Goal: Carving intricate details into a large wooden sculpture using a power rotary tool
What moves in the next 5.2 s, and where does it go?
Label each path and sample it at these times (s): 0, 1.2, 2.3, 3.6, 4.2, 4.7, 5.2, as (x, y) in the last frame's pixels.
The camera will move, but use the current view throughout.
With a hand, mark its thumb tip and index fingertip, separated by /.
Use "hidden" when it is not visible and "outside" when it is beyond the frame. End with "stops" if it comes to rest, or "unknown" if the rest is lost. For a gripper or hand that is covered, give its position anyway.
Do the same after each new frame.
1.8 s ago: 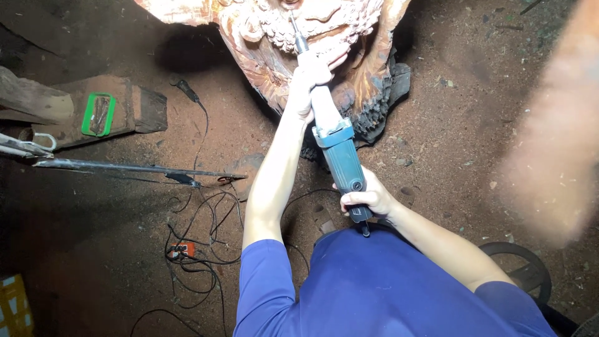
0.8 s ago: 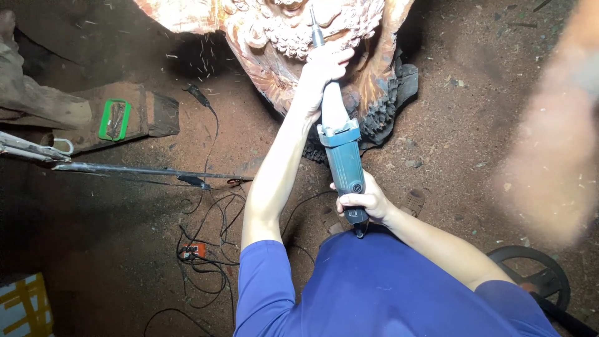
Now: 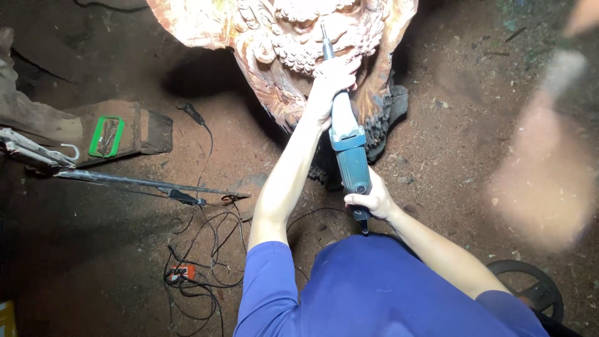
teal and silver rotary grinder: (348, 141) (344, 144) (343, 164) (390, 172) (396, 129) (380, 127) (380, 134)
left hand: (353, 79)/(355, 60) (354, 84)/(354, 55) (348, 117)/(355, 96) (380, 130)/(383, 121) (387, 69)/(378, 43) (369, 67)/(364, 60) (381, 68)/(376, 63)
right hand: (346, 198)/(348, 171) (338, 200)/(340, 174) (342, 213)/(344, 185) outside/(591, 299) (423, 192)/(429, 144) (404, 191)/(412, 144) (391, 195)/(405, 150)

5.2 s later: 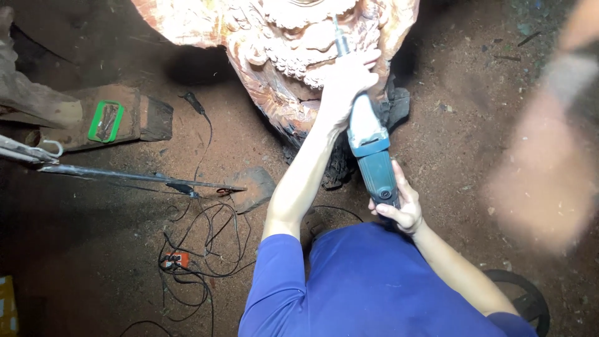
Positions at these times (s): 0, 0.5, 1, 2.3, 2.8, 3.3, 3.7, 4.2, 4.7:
teal and silver rotary grinder: (370, 145) (350, 131) (350, 131) (348, 134) (345, 133) (361, 146) (355, 132) (367, 139) (364, 134)
left hand: (374, 78)/(370, 72) (337, 66)/(330, 38) (337, 63)/(332, 49) (342, 71)/(352, 43) (340, 69)/(338, 69) (361, 84)/(369, 81) (346, 72)/(341, 79) (368, 75)/(367, 74) (358, 71)/(350, 79)
right hand: (378, 207)/(395, 162) (370, 192)/(385, 148) (369, 193)/(384, 148) (364, 195)/(378, 153) (363, 194)/(377, 152) (372, 203)/(390, 163) (374, 194)/(388, 153) (376, 199)/(395, 159) (383, 193)/(397, 152)

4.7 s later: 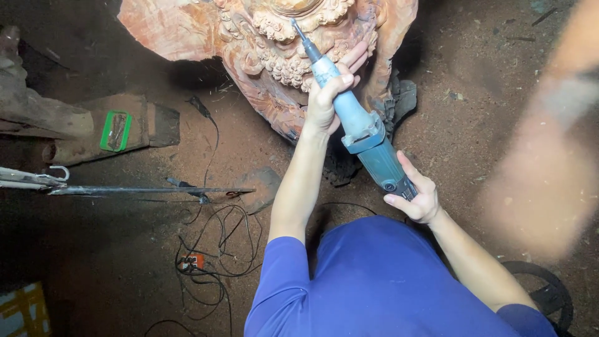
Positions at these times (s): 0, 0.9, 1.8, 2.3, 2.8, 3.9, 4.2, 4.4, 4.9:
teal and silver rotary grinder: (365, 139) (378, 141) (376, 129) (376, 127) (375, 128) (374, 133) (374, 136) (373, 138) (383, 141)
left hand: (353, 78)/(346, 86) (383, 70)/(378, 46) (380, 52)/(371, 32) (380, 51)/(371, 33) (378, 54)/(372, 31) (377, 62)/(370, 33) (375, 69)/(372, 35) (372, 72)/(372, 70) (381, 69)/(372, 41)
right hand: (388, 198)/(402, 155) (384, 201)/(404, 158) (387, 196)/(404, 150) (386, 195)/(405, 149) (386, 195)/(404, 149) (385, 198)/(404, 152) (385, 201)/(404, 155) (384, 202)/(403, 157) (397, 205)/(414, 158)

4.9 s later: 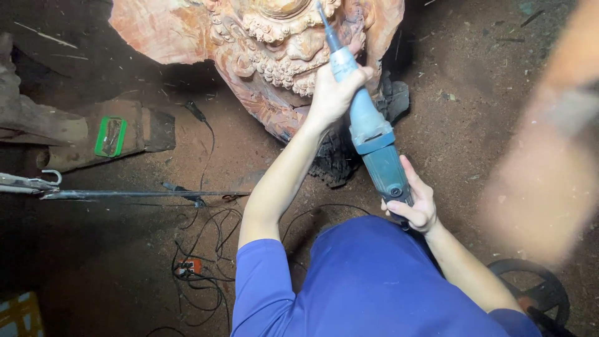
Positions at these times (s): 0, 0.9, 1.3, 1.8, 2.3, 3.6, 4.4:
teal and silver rotary grinder: (374, 141) (425, 95) (432, 97) (397, 118) (380, 130) (365, 147) (361, 148)
left hand: (370, 71)/(360, 44) (402, 12)/(387, 32) (399, 20)/(383, 33) (380, 43)/(368, 47) (370, 53)/(356, 53) (356, 72)/(344, 54) (354, 76)/(341, 42)
right hand: (390, 205)/(405, 158) (500, 191)/(476, 115) (515, 191)/(484, 115) (446, 217)/(444, 145) (413, 230)/(424, 160) (390, 237)/(405, 172) (382, 236)/(400, 174)

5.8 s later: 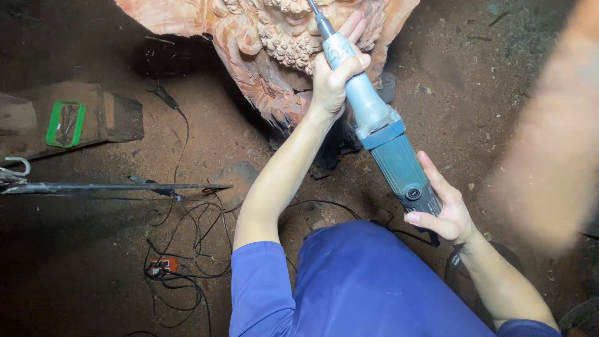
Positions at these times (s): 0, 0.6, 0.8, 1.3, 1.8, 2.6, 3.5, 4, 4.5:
teal and silver rotary grinder: (382, 133) (361, 118) (316, 165) (300, 189) (394, 152) (396, 127) (399, 125) (397, 128) (395, 128)
left hand: (366, 59)/(365, 27) (337, 46)/(341, 54) (273, 128)/(270, 97) (278, 153)/(279, 145) (394, 88)/(388, 62) (384, 56)/(378, 35) (390, 48)/(383, 50) (386, 58)/(384, 60) (388, 57)/(387, 45)
right hand: (409, 216)/(423, 155) (399, 203)/(411, 143) (365, 225)/(359, 172) (336, 235)/(327, 192) (410, 217)/(417, 164) (425, 194)/(430, 140) (423, 192)/(429, 139) (421, 194)/(427, 141) (418, 195)/(424, 142)

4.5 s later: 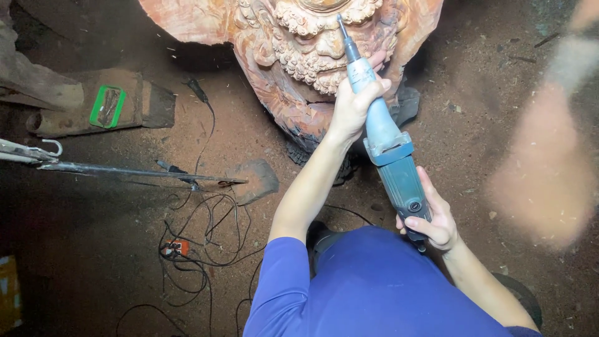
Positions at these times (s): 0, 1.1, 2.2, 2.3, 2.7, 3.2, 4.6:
teal and silver rotary grinder: (390, 152) (387, 153) (392, 155) (392, 155) (393, 152) (393, 151) (379, 166)
left hand: (387, 83)/(390, 70) (385, 89)/(381, 87) (394, 89)/(389, 95) (401, 84)/(395, 82) (395, 87)/(392, 88) (395, 87)/(392, 86) (392, 107)/(390, 103)
right hand: (408, 221)/(421, 168) (402, 218)/(416, 169) (402, 216)/(418, 170) (404, 215)/(417, 169) (406, 213)/(418, 164) (407, 214)/(419, 164) (379, 228)/(401, 188)

